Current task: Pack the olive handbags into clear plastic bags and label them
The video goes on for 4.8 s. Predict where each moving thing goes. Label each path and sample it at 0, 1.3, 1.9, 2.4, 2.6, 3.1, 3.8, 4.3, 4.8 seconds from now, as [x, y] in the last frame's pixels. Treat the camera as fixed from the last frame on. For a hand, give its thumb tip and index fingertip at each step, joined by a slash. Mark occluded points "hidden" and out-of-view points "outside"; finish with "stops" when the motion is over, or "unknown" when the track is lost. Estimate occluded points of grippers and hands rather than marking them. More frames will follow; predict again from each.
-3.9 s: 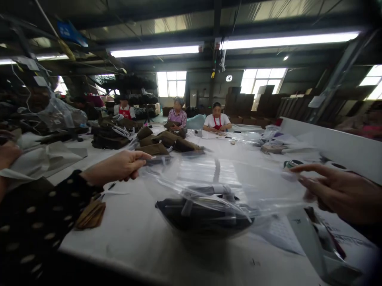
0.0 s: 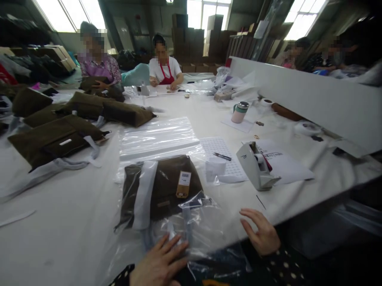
small white label sheet: [215, 169] [218, 167] [219, 178] [220, 174] [219, 175] [220, 178] hidden hidden hidden
small white sticker: hidden hidden hidden hidden hidden [226, 176] [144, 173] [120, 175] hidden
left hand: outside/[193, 259] [221, 159]/[218, 163] [220, 167]/[215, 169] [219, 169]/[217, 171] [220, 169]/[218, 171] [218, 163]/[216, 165] [142, 212]/[142, 195] [149, 218]/[139, 196] [124, 241]/[108, 221]
right hand: [244, 221]/[240, 213] [225, 161]/[225, 160] [223, 173]/[223, 173] [223, 176]/[225, 177] [224, 175]/[224, 173] [229, 176]/[230, 175] [141, 170]/[150, 173] [120, 176]/[125, 177] [112, 178]/[119, 164]

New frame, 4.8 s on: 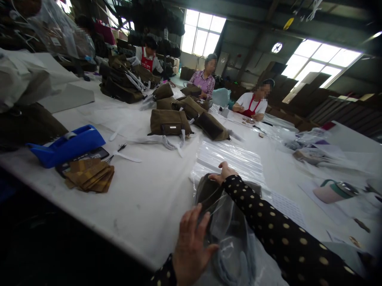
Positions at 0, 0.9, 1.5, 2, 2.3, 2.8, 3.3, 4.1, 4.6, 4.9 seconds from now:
olive handbag: [226, 203] [240, 195] [248, 213] [239, 209] [238, 209] [236, 208] [249, 215] [243, 229] [263, 190] [252, 205]
clear plastic bag: [230, 226] [219, 203] [243, 193] [238, 191] [235, 192] [233, 195] [240, 198] [238, 207] [259, 189] [248, 219]
left hand: [212, 246]/[206, 217] [149, 193]/[176, 180] [199, 163]/[198, 163] [191, 217]/[200, 204] [197, 224]/[208, 213] [198, 230]/[208, 220] [199, 172]/[191, 156] [211, 130]/[211, 137] [223, 150]/[214, 161] [206, 220]/[201, 225]
right hand: [210, 179]/[217, 170] [314, 145]/[296, 157] [338, 223]/[329, 224] [336, 222]/[319, 218] [332, 221]/[318, 217] [328, 217]/[313, 213] [347, 226]/[326, 216] outside unknown

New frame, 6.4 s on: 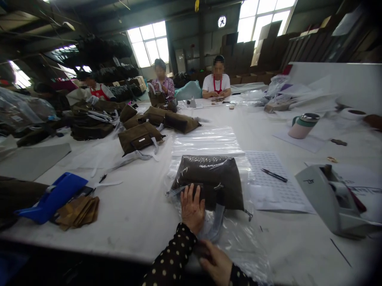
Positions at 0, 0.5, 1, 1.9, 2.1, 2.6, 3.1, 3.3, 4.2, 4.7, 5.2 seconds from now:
olive handbag: [210, 183] [210, 183] [210, 183] [210, 183] [210, 183] [210, 183] [212, 178] [210, 176] [211, 196] stops
clear plastic bag: [216, 208] [212, 199] [214, 198] [212, 202] [213, 204] [214, 207] [216, 207] [213, 203] [211, 198] [210, 198] [209, 213]
left hand: [201, 201]/[199, 188] [205, 197]/[200, 183] [205, 197]/[201, 183] [202, 201]/[196, 186] [201, 194]/[197, 181] [217, 285]/[214, 240] [217, 285]/[214, 246] [219, 284]/[215, 246] [190, 247]/[195, 246] [191, 245]/[194, 243] [173, 241]/[178, 246]
right hand: [201, 267]/[196, 253] outside [381, 237]/outside [195, 175]/[203, 167] [233, 175]/[224, 170] [249, 233]/[241, 234] [249, 221]/[246, 212] [251, 217]/[249, 207] [243, 233]/[240, 221] [244, 223]/[239, 217] [236, 235]/[238, 243]

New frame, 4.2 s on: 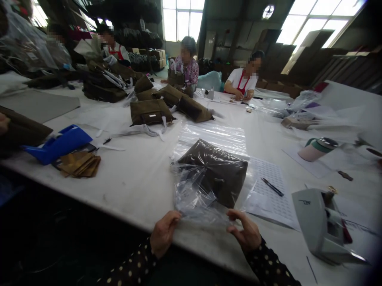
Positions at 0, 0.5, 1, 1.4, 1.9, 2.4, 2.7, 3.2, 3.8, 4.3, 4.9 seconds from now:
clear plastic bag: [209, 187] [208, 187] [204, 199] [204, 202] [205, 199] [205, 197] [205, 195] [207, 189] [202, 188] [203, 188] [203, 193]
left hand: [178, 222]/[183, 223] [179, 221]/[182, 220] [164, 213]/[167, 218] [194, 210]/[190, 188] [198, 185]/[198, 175] [202, 197]/[204, 185] [188, 192]/[193, 186] [197, 206]/[203, 194] [197, 202]/[203, 190] [197, 203]/[203, 190] [196, 203]/[198, 187]
right hand: [231, 225]/[231, 215] [233, 217]/[231, 211] [225, 225]/[224, 232] [217, 223]/[218, 234] [219, 225]/[218, 231] [218, 226]/[218, 230] [221, 215]/[220, 229] [207, 211]/[208, 199] outside [381, 262]/[373, 267] [220, 196]/[228, 200]

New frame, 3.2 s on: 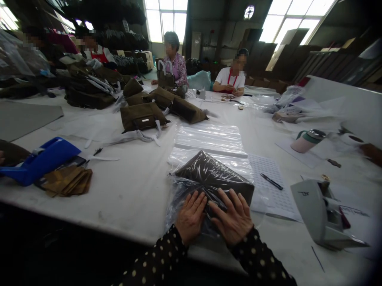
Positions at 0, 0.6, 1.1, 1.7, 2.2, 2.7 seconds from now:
olive handbag: [214, 184] [214, 184] [214, 184] [214, 184] [214, 184] [211, 193]
left hand: [201, 214]/[206, 200] [201, 209]/[206, 195] [201, 209]/[206, 195] [199, 210]/[201, 193] [202, 212]/[206, 199] [163, 197]/[166, 199]
right hand: [213, 218]/[213, 205] outside [378, 247]/[370, 252] [226, 202]/[234, 205] [215, 181]/[219, 164] [208, 246]/[197, 237]

